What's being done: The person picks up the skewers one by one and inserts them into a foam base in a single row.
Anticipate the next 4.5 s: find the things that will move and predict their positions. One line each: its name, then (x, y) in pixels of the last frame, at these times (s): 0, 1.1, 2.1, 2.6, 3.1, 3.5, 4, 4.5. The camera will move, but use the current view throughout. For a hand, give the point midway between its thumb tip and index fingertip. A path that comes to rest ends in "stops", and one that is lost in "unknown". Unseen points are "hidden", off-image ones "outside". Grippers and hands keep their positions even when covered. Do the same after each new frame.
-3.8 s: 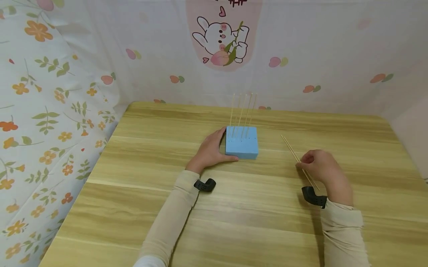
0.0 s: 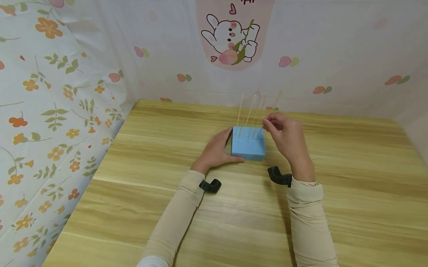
thin wooden skewer: (306, 164) (306, 164) (306, 164) (307, 164) (307, 163) (305, 160) (292, 117) (279, 117)
right hand: (266, 122) (264, 125) (314, 156) (307, 161) (309, 164) (311, 161) (292, 120) (276, 119)

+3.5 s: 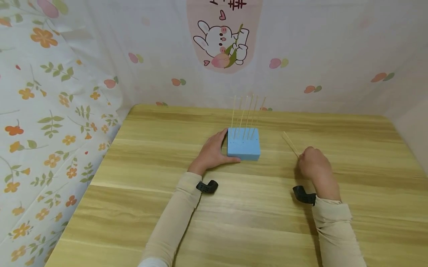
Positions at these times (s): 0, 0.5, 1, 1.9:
thin wooden skewer: (300, 158) (284, 117) (272, 117) (266, 119)
right hand: (305, 158) (284, 119) (269, 119) (265, 124)

